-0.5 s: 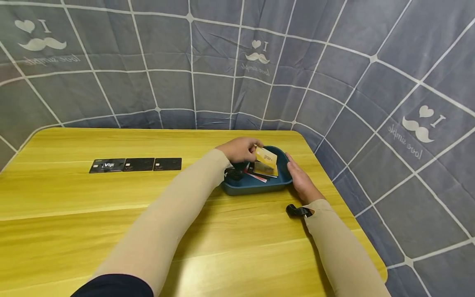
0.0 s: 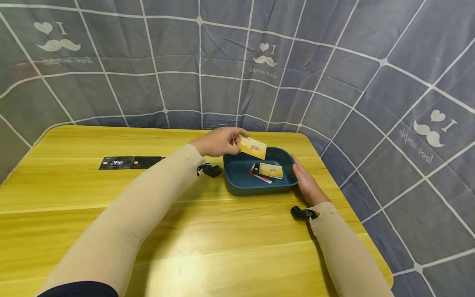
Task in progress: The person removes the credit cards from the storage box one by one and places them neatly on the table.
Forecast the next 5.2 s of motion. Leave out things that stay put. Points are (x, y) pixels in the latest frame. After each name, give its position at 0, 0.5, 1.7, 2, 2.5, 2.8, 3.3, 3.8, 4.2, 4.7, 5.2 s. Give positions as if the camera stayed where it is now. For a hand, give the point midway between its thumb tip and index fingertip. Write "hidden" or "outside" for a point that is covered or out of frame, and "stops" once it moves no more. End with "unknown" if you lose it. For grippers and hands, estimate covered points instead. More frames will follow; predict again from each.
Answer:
yellow credit card: (252, 148) (224, 146) (184, 151) (173, 153) (151, 161) (135, 172) (111, 184) (106, 185) (109, 184) (113, 190) (116, 188)
left hand: (242, 143) (213, 142) (173, 147) (161, 150) (137, 158) (121, 169) (96, 182) (92, 187) (97, 185) (101, 185) (102, 186)

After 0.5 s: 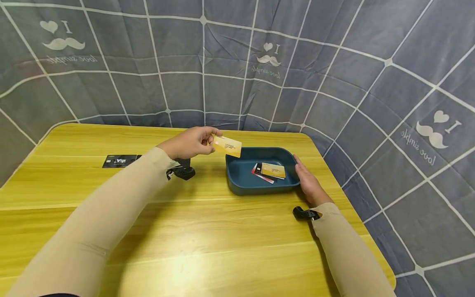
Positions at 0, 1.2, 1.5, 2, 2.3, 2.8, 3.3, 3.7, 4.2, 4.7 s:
yellow credit card: (227, 146) (187, 150) (177, 152) (154, 160) (138, 170) (115, 183) (110, 183) (113, 183) (116, 188) (119, 187)
left hand: (216, 142) (176, 146) (164, 149) (140, 157) (124, 168) (100, 180) (95, 185) (100, 183) (105, 183) (106, 185)

